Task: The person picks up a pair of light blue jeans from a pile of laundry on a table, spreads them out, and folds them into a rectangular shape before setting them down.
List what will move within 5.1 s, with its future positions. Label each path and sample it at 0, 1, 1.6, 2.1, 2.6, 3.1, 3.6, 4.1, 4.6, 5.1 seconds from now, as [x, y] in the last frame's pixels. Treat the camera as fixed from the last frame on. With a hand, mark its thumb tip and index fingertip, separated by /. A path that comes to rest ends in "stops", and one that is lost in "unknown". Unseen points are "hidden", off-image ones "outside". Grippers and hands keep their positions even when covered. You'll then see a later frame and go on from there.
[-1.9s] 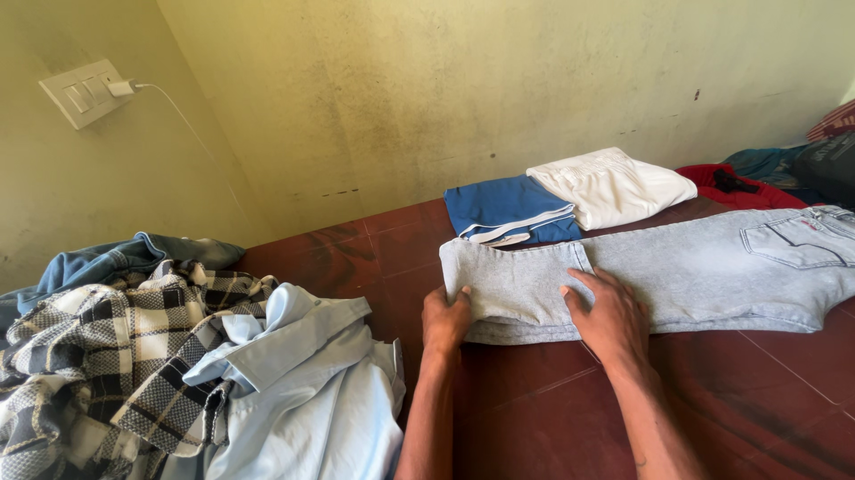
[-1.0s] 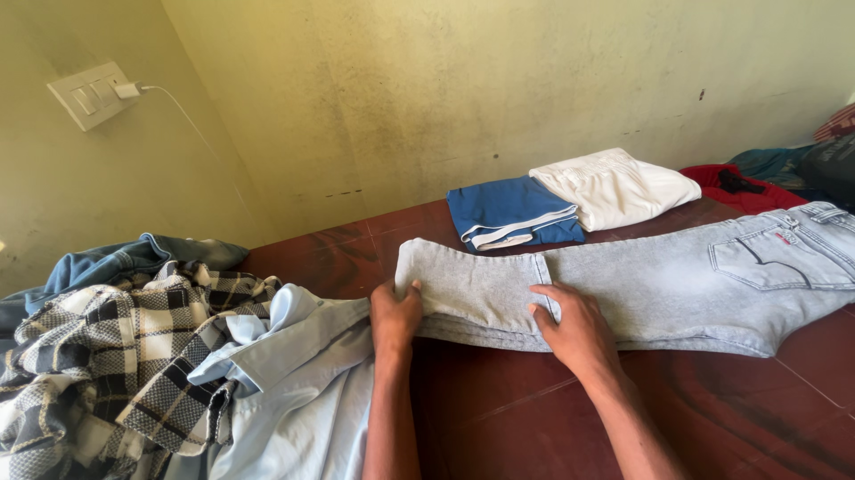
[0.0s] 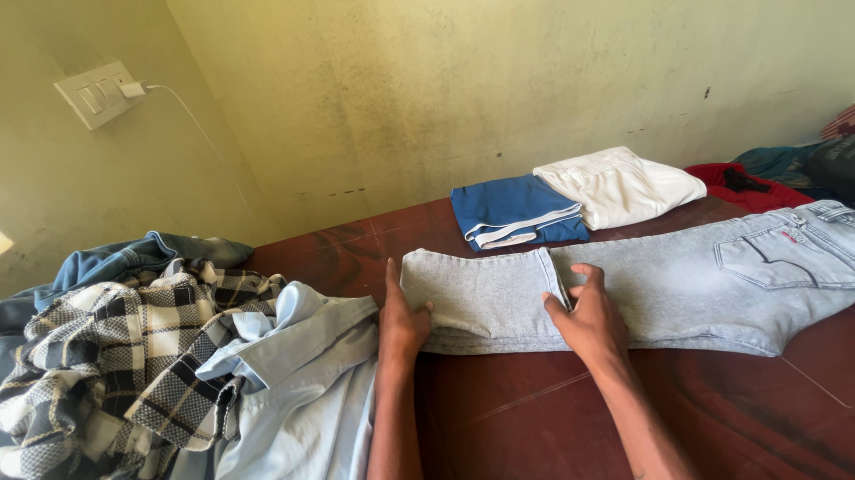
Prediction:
light blue jeans: [641, 291] [641, 288] [622, 289] [603, 291] [598, 290] [581, 299] [581, 301] [596, 300] [604, 297] [609, 291]
left hand: [427, 304]/[390, 263] [426, 281]/[401, 265] [400, 259]/[386, 242] [404, 229]/[385, 210] [395, 222]/[384, 208] [394, 215]/[390, 206] [406, 214]/[409, 204] [483, 209]/[489, 198] [515, 210]/[523, 202] [504, 214]/[514, 208]
right hand: [548, 296]/[582, 267] [560, 291]/[562, 260] [515, 303]/[531, 277] [491, 311]/[497, 288] [510, 312]/[505, 292] [483, 335]/[481, 326] [491, 331]/[489, 322] [492, 338]/[490, 310] [499, 334]/[493, 312] [536, 301]/[529, 290]

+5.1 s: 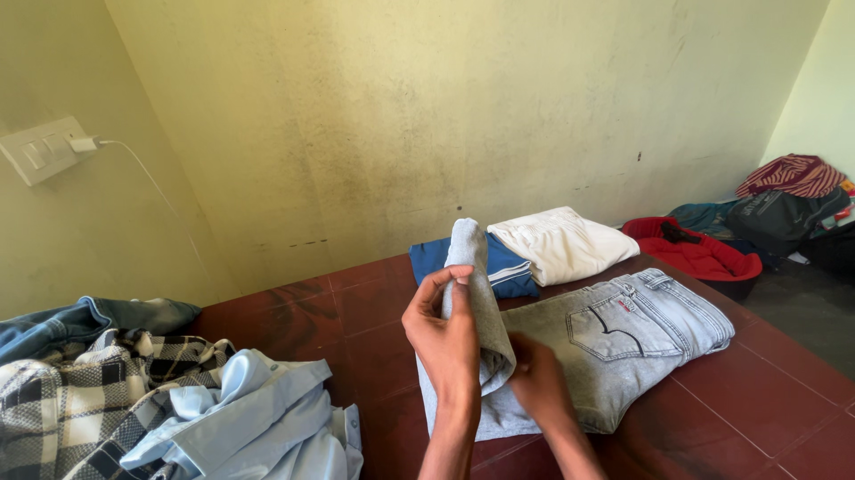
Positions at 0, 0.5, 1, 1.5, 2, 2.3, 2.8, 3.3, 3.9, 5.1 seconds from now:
light blue jeans: [561, 349] [573, 334] [552, 327] [555, 337] [557, 344] [556, 344] [556, 344] [560, 341] [562, 333] [558, 332]
left hand: [460, 279]/[469, 274] [494, 289]/[497, 276] [508, 291]/[526, 283] [513, 344]/[502, 319] [505, 349]/[498, 331] [485, 351]/[473, 333] [495, 346]/[459, 312] [531, 407]/[528, 334] [485, 405]/[509, 355] [463, 341]/[444, 321]
right hand: [497, 358]/[490, 347] [559, 318]/[528, 292] [553, 316]/[550, 307] [590, 318]/[588, 316] [586, 324]/[599, 313] [583, 328]/[615, 306] [581, 339]/[611, 315] [586, 322]/[602, 307] [587, 314]/[626, 296] [516, 340]/[527, 312]

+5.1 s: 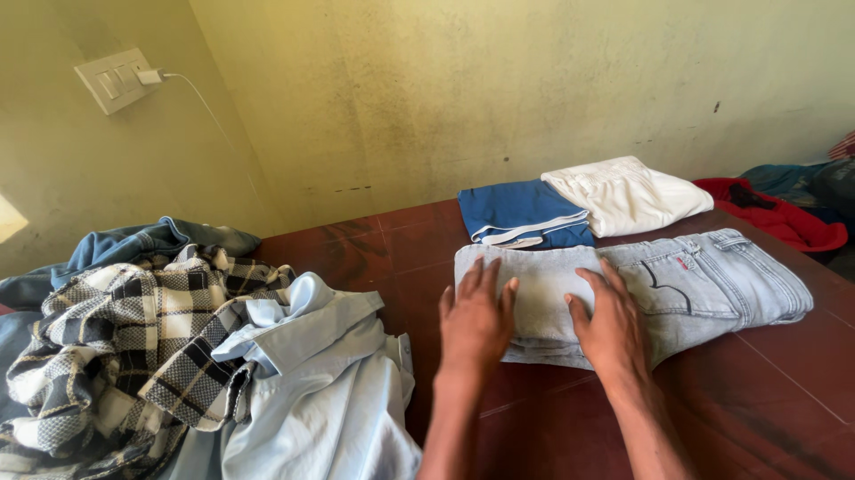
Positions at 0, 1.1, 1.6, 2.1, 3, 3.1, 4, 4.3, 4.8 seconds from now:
light blue jeans: [617, 293] [616, 306] [585, 297] [550, 299] [528, 319] [528, 321] [563, 322] [536, 296] [558, 309]
left hand: [514, 293]/[495, 272] [484, 304]/[457, 319] [478, 267]/[457, 273] [470, 238]/[456, 246] [453, 231]/[434, 240] [450, 230]/[434, 239] [539, 246]/[509, 235] [611, 281]/[588, 271] [648, 324]/[628, 310]
right hand: [568, 298]/[583, 272] [551, 315]/[566, 286] [538, 303]/[554, 281] [520, 300]/[512, 290] [606, 293]/[649, 274] [613, 291]/[665, 283] [618, 291]/[619, 314] [632, 291]/[631, 308] [660, 292]/[641, 315]

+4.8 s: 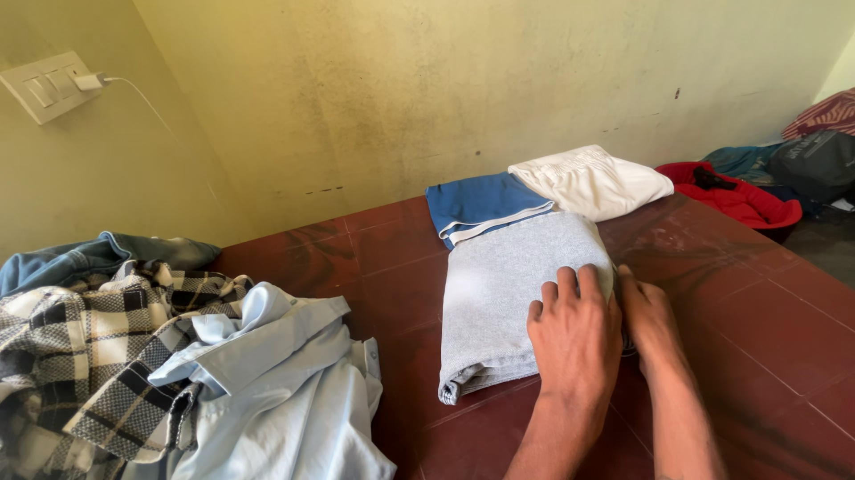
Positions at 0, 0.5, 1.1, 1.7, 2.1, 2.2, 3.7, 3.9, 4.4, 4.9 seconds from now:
light blue jeans: [524, 293] [533, 294] [543, 304] [550, 303] [542, 303] [543, 299] [550, 306] [551, 296] [590, 187] [599, 138]
left hand: [608, 301]/[589, 288] [602, 271]/[585, 275] [610, 265]/[600, 233] [546, 292]/[520, 262] [481, 287]/[455, 266] [475, 285]/[453, 265] [515, 303]/[516, 279] [490, 279]/[492, 258] [456, 237]/[463, 225] [468, 253]/[479, 252]
right hand: [622, 268]/[607, 292] [641, 248]/[621, 276] [622, 288]/[605, 289] [605, 277]/[622, 285] [593, 278]/[603, 285] [591, 273]/[603, 276] [575, 304]/[592, 296] [589, 289]/[593, 281] [620, 203]/[612, 206] [617, 143]/[628, 147]

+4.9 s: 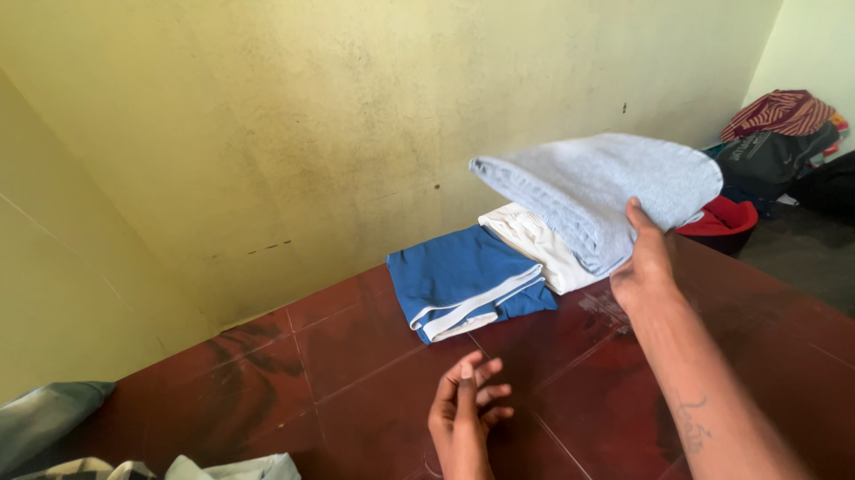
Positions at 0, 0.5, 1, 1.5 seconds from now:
light blue jeans: [604, 193] [576, 217] [581, 220] [591, 214]
left hand: [464, 366]/[476, 356] [478, 369]/[488, 359] [481, 369]/[491, 364] [490, 369]/[496, 363]
right hand: [631, 202]/[638, 201] [602, 236]/[596, 235] [605, 236]/[607, 232] [611, 249]/[628, 252]

